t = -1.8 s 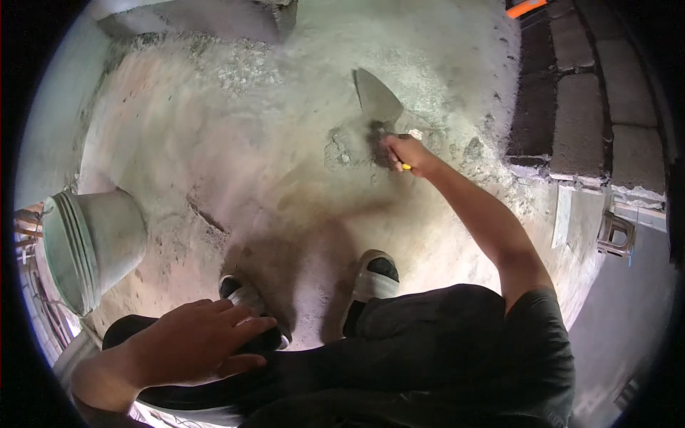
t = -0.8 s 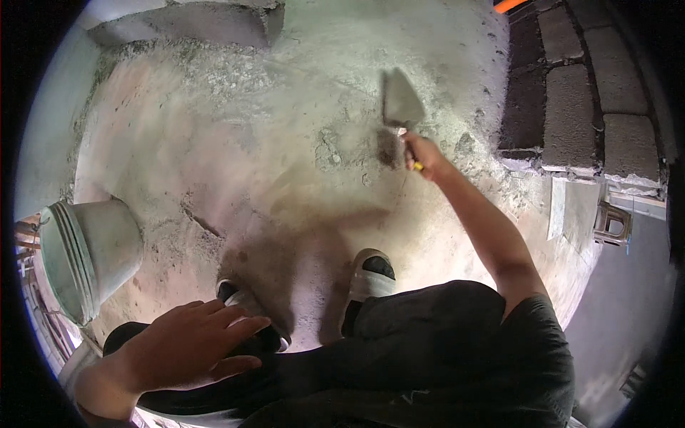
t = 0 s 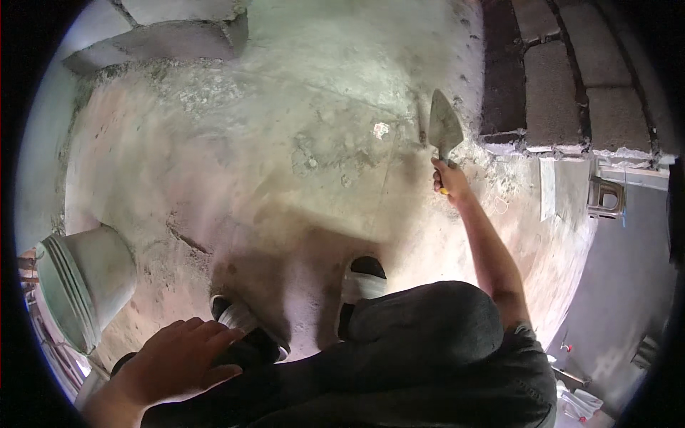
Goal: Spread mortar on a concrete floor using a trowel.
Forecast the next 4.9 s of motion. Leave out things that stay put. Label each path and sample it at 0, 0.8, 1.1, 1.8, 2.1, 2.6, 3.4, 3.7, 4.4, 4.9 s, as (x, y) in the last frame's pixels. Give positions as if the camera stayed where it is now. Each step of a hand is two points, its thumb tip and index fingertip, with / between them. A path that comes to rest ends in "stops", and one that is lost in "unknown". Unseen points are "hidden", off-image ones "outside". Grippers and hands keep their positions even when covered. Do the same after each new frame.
pointed steel trowel with black and yellow handle: (444, 132) (441, 140) (418, 142) (408, 138) (432, 138) (415, 139) (404, 144) (399, 143) (435, 165) (414, 163)
left hand: (241, 370)/(239, 333) (238, 348)/(233, 314) (245, 351)/(242, 319) (235, 342)/(231, 310) (236, 345)/(233, 310) (235, 343)/(233, 308) (235, 341)/(229, 311) (235, 339)/(229, 310) (234, 342)/(230, 316) (228, 333)/(226, 304)
right hand: (433, 157)/(436, 165) (432, 153)/(428, 163) (420, 155)/(418, 167) (407, 162)/(408, 176) (429, 158)/(428, 171) (416, 156)/(413, 170) (397, 167)/(395, 182) (391, 169)/(391, 185) (423, 190)/(419, 201) (411, 184)/(407, 198)

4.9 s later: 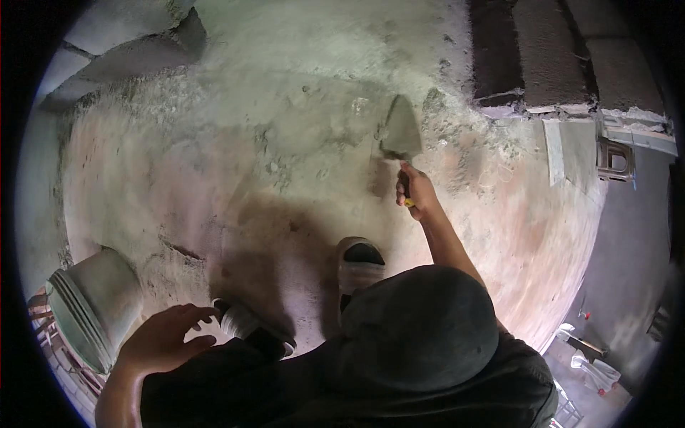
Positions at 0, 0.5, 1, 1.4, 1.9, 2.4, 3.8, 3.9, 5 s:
pointed steel trowel with black and yellow handle: (401, 138) (398, 147) (365, 140) (368, 100) (329, 115) (334, 161) (473, 128) (473, 127) (454, 98)
left hand: (215, 343)/(213, 313) (216, 339)/(215, 307) (214, 335)/(212, 305) (216, 334)/(213, 302) (216, 327)/(213, 297) (213, 331)/(211, 300) (206, 324)/(207, 296) stops
right hand: (400, 162)/(398, 177) (397, 170)/(397, 186) (364, 165)/(365, 182) (373, 116)/(375, 137) (341, 143)/(350, 160) (335, 205)/(343, 215) (461, 149)/(458, 156) (460, 149)/(458, 155) (448, 119)/(440, 131)

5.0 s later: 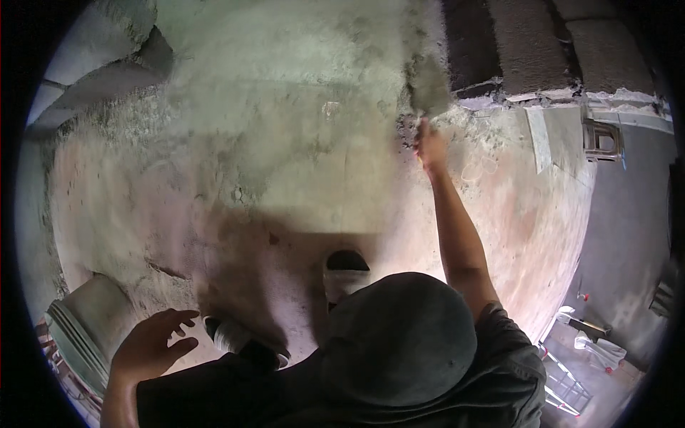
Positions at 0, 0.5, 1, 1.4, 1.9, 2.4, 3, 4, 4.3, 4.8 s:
pointed steel trowel with black and yellow handle: (430, 92) (448, 80) (443, 82) (429, 86) (346, 149) (369, 148) (406, 100) (394, 107) (361, 130) (414, 137)
right hand: (426, 114)/(418, 127) (441, 99)/(432, 112) (428, 103)/(420, 117) (424, 113)/(434, 118) (355, 190)/(368, 185) (368, 187)/(380, 181) (413, 116)/(403, 131) (406, 123)/(400, 140) (375, 163)/(374, 179) (432, 156)/(423, 172)

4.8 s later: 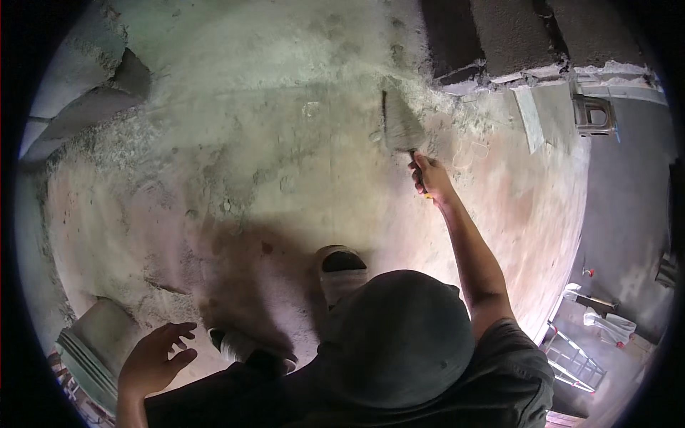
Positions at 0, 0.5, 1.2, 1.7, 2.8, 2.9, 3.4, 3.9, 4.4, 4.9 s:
pointed steel trowel with black and yellow handle: (402, 129) (432, 125) (391, 118) (410, 125) (433, 87) (420, 89) (400, 103) (459, 158) (446, 154) (441, 137)
right hand: (422, 147)/(415, 164) (438, 142)/(429, 160) (404, 139)/(401, 159) (427, 140)/(420, 157) (434, 101)/(427, 118) (433, 101)/(427, 118) (418, 116)/(417, 135) (464, 172)/(455, 187) (453, 171)/(447, 189) (458, 150)/(454, 168)

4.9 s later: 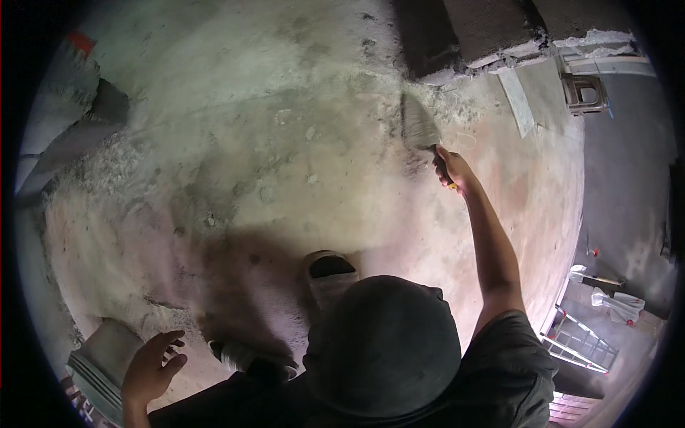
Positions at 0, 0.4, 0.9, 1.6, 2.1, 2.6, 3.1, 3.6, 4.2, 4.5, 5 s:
pointed steel trowel with black and yellow handle: (421, 129) (434, 128) (425, 110) (422, 99) (419, 104) (402, 110) (393, 103) (435, 105) (448, 116) (439, 107) (442, 135)
right hand: (440, 141)/(437, 161) (440, 142)/(438, 161) (429, 127)/(429, 146) (432, 113)/(433, 133) (429, 124)/(431, 144) (422, 122)/(426, 142) (420, 109)/(421, 128) (432, 131)/(442, 140) (446, 143)/(451, 152) (450, 125)/(457, 139) (457, 147)/(459, 168)

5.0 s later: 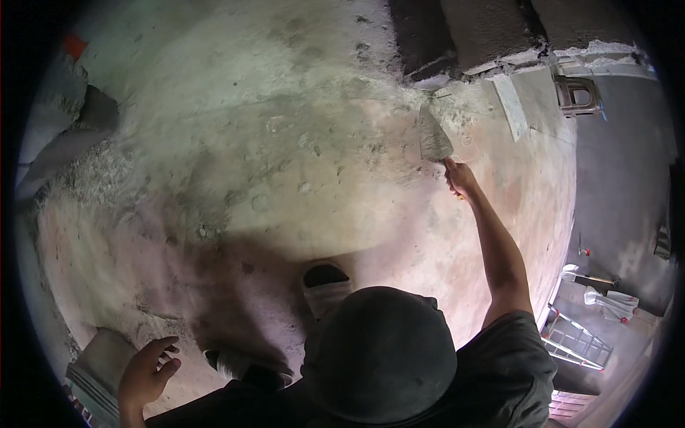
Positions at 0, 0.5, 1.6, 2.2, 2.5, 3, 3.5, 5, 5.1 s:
pointed steel trowel with black and yellow handle: (435, 140) (416, 148) (414, 138) (446, 175) (404, 191) (468, 192) (423, 160) (324, 132) (327, 137)
left hand: (177, 363)/(173, 338) (181, 367)/(176, 341) (179, 366)/(174, 340) (173, 365)/(169, 339) (173, 364)/(171, 338) (168, 366)/(165, 339) (170, 360)/(166, 332) stops
right hand: (449, 153)/(451, 174) (438, 159)/(439, 181) (430, 151)/(434, 174) (454, 188)/(452, 208) (422, 205)/(421, 227) (471, 203)/(466, 221) (427, 177)/(425, 195) (348, 145)/(358, 161) (343, 159)/(357, 168)

